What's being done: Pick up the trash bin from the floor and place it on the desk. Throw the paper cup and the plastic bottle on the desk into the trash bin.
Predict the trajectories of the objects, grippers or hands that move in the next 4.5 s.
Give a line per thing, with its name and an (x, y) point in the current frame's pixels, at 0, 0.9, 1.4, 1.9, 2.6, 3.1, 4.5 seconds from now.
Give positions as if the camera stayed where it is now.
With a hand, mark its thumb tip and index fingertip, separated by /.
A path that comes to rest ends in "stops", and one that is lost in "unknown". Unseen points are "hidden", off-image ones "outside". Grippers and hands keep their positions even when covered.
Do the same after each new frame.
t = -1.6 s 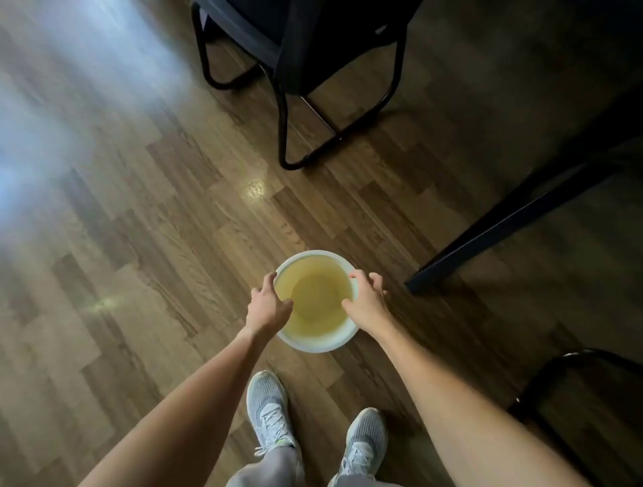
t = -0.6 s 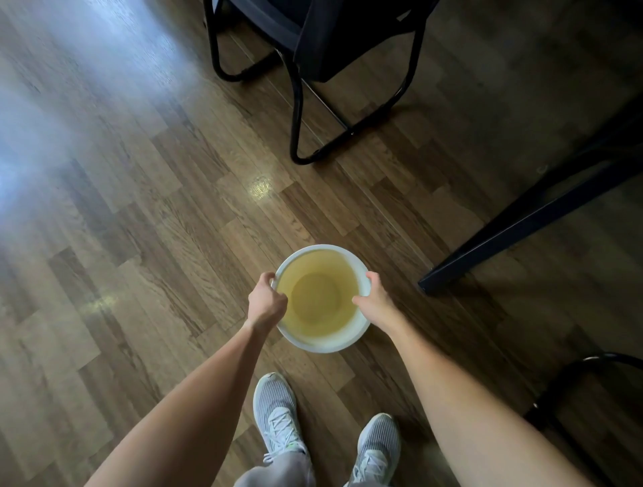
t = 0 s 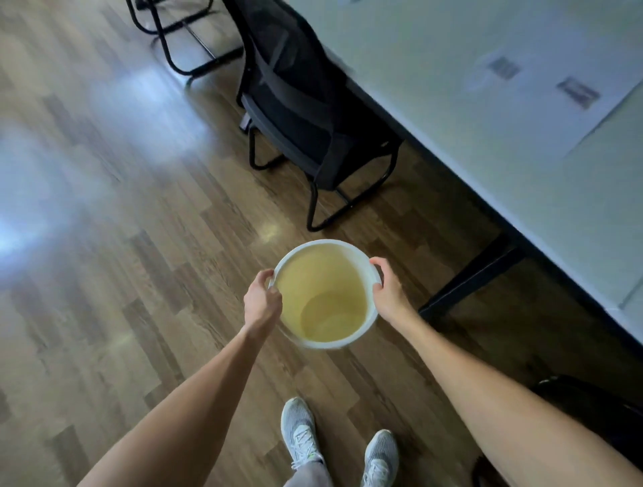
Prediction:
cream plastic trash bin: (325, 294) outside outside outside outside outside outside
left hand: (272, 291)/(277, 271) outside outside outside outside outside outside
right hand: (379, 283)/(370, 260) outside outside outside outside outside outside

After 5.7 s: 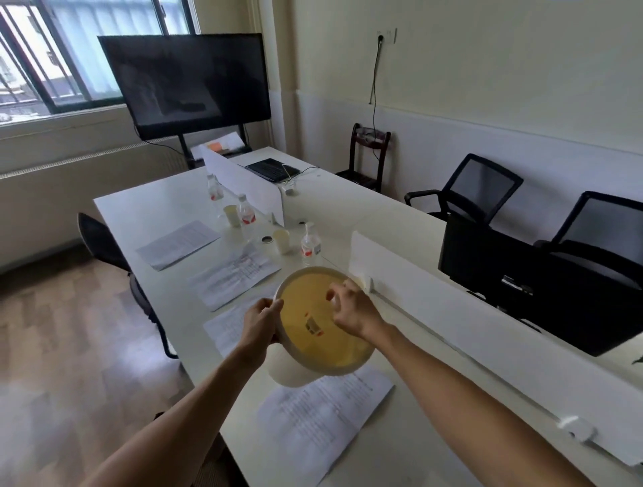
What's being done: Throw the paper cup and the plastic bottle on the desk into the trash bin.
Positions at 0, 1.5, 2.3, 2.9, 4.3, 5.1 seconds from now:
cream plastic trash bin: (318, 326) (259, 282) (281, 266) (262, 264) (190, 240) (218, 222)
paper cup: hidden hidden (354, 265) (255, 264) hidden hidden
clear plastic bottle with red label: (318, 323) (282, 289) (297, 276) hidden hidden (240, 240)
left hand: (280, 301)/(283, 309) (232, 259)/(238, 265) (256, 248)/(260, 250) (238, 245)/(243, 251) (174, 222)/(179, 228) (202, 206)/(204, 208)
right hand: (334, 306)/(330, 298) (327, 267)/(331, 272) (351, 277)/(350, 275) (263, 271)/(259, 269) (192, 256)/(196, 255) (294, 225)/(299, 223)

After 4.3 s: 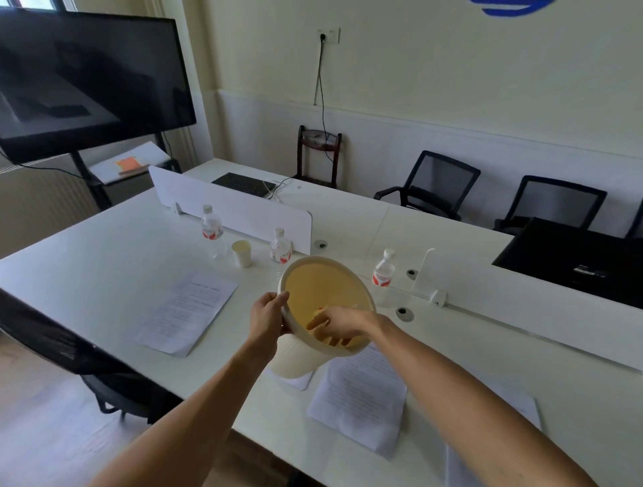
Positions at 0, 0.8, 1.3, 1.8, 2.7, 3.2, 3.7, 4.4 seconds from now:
cream plastic trash bin: (321, 313) (312, 275) (304, 271) (299, 265) (273, 273) (272, 269) (262, 265) (226, 275)
paper cup: hidden hidden hidden hidden (325, 262) (323, 249) hidden hidden
clear plastic bottle with red label: hidden (325, 280) (314, 278) (308, 275) (285, 278) (283, 274) hidden hidden
clear plastic bottle with red label: (382, 276) (380, 280) (365, 226) (304, 264) (268, 274) (267, 268) (257, 265) (223, 273)
left hand: (286, 294)/(292, 300) (281, 258)/(286, 261) (275, 252)/(279, 256) (269, 245)/(276, 250) (239, 258)/(244, 260) (238, 253)/(243, 256) (227, 251)/(233, 254) (188, 262)/(196, 267)
right hand: (317, 332)/(308, 328) (382, 256)/(378, 251) (375, 202)/(375, 201) (318, 244)/(315, 241) (329, 271)/(327, 273) (327, 249)/(321, 249) (267, 262)/(261, 266) (213, 292)/(208, 291)

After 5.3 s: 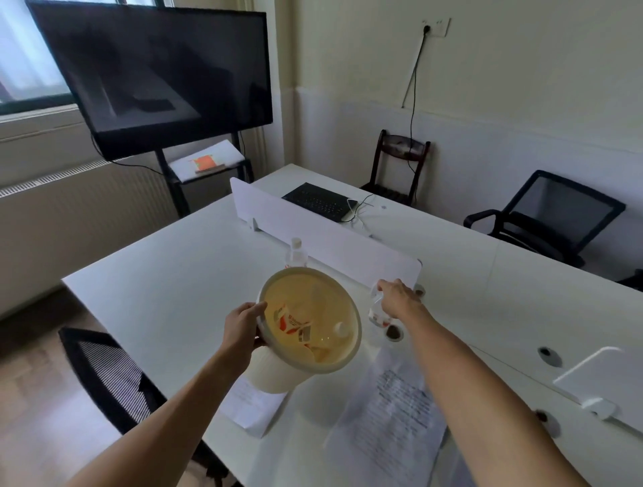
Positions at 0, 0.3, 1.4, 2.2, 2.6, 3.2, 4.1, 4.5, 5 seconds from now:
cream plastic trash bin: (303, 327) (299, 315) (276, 297) (268, 290) (260, 289) (244, 284) (233, 279) (231, 276) (229, 272)
paper cup: hidden hidden hidden (332, 293) (330, 263) hidden hidden hidden hidden
clear plastic bottle with red label: (320, 332) (313, 320) (296, 306) (285, 294) (278, 294) (268, 289) (252, 281) (249, 276) (222, 276)
clear plastic bottle with red label: (300, 313) (295, 300) (276, 293) (268, 276) (261, 276) (246, 267) (233, 266) (231, 262) hidden
clear plastic bottle with red label: (380, 312) (387, 275) (258, 293) (245, 290) (240, 289) (228, 279) (216, 280) (214, 274) (177, 276)
clear plastic bottle with red label: (296, 255) (296, 255) (296, 255) (296, 255) (296, 255) (296, 255) (297, 266) (280, 208) (227, 248)
left hand: (263, 306)/(273, 311) (259, 293)/(267, 296) (232, 275)/(245, 280) (223, 276)/(230, 279) (218, 274)/(225, 277) (206, 268)/(212, 270) (194, 269)/(201, 271) (192, 263)/(199, 265) (185, 258)/(196, 259)
right hand: (392, 295)/(383, 288) (375, 250)/(381, 240) (253, 265)/(254, 259) (318, 313)/(315, 317) (329, 264)/(326, 265) (252, 291)/(255, 300) (300, 248)/(291, 245) (282, 177)/(282, 168) (211, 216)/(203, 205)

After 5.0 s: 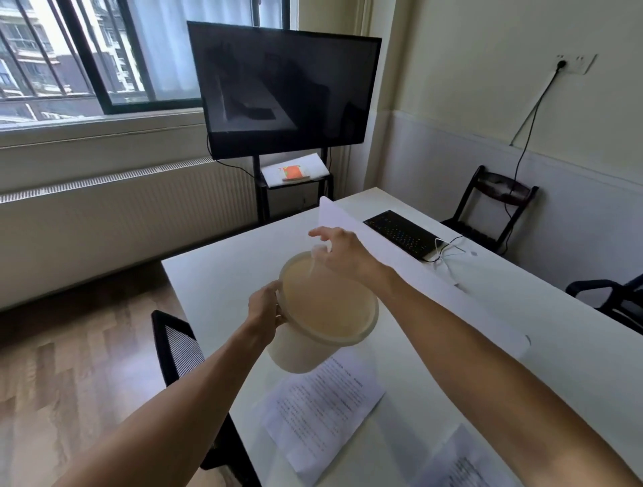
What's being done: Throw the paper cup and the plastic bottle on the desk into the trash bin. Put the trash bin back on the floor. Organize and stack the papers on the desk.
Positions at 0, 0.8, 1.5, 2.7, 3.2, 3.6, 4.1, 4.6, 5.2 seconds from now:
cream plastic trash bin: (321, 309) (241, 308) outside outside outside stops
clear plastic bottle with red label: (314, 312) (266, 306) outside outside outside outside hidden hidden hidden
clear plastic bottle with red label: (268, 299) (196, 296) outside outside hidden hidden hidden hidden hidden
clear plastic bottle with red label: (320, 279) (219, 288) outside outside outside outside outside hidden hidden
left hand: (281, 284)/(291, 286) (170, 291)/(181, 292) outside outside outside outside outside outside outside
right hand: (317, 248)/(310, 234) (293, 276)/(298, 281) outside outside outside outside outside unknown

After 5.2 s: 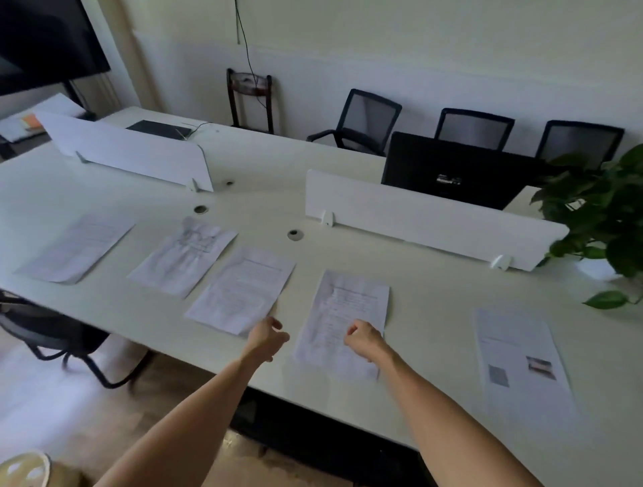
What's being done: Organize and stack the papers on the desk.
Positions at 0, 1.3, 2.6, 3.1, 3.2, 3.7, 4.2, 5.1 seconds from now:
printed text paper sheets: (342, 321) (390, 320) (355, 297) (379, 300) (391, 304) (489, 348) (508, 362) (505, 366)
left hand: (284, 338)/(280, 330) (360, 339)/(370, 334) (325, 277)/(328, 277) (346, 297)/(350, 291) (361, 299)/(367, 294) (465, 337)/(466, 333) (497, 350)/(487, 340) (496, 347)/(483, 332)
right hand: (350, 337)/(348, 337) (422, 341)/(433, 331) (391, 299)/(392, 286) (425, 289)/(424, 290) (439, 291)/(440, 292) (554, 343)/(548, 336) (565, 356)/(557, 351) (558, 360)/(548, 356)

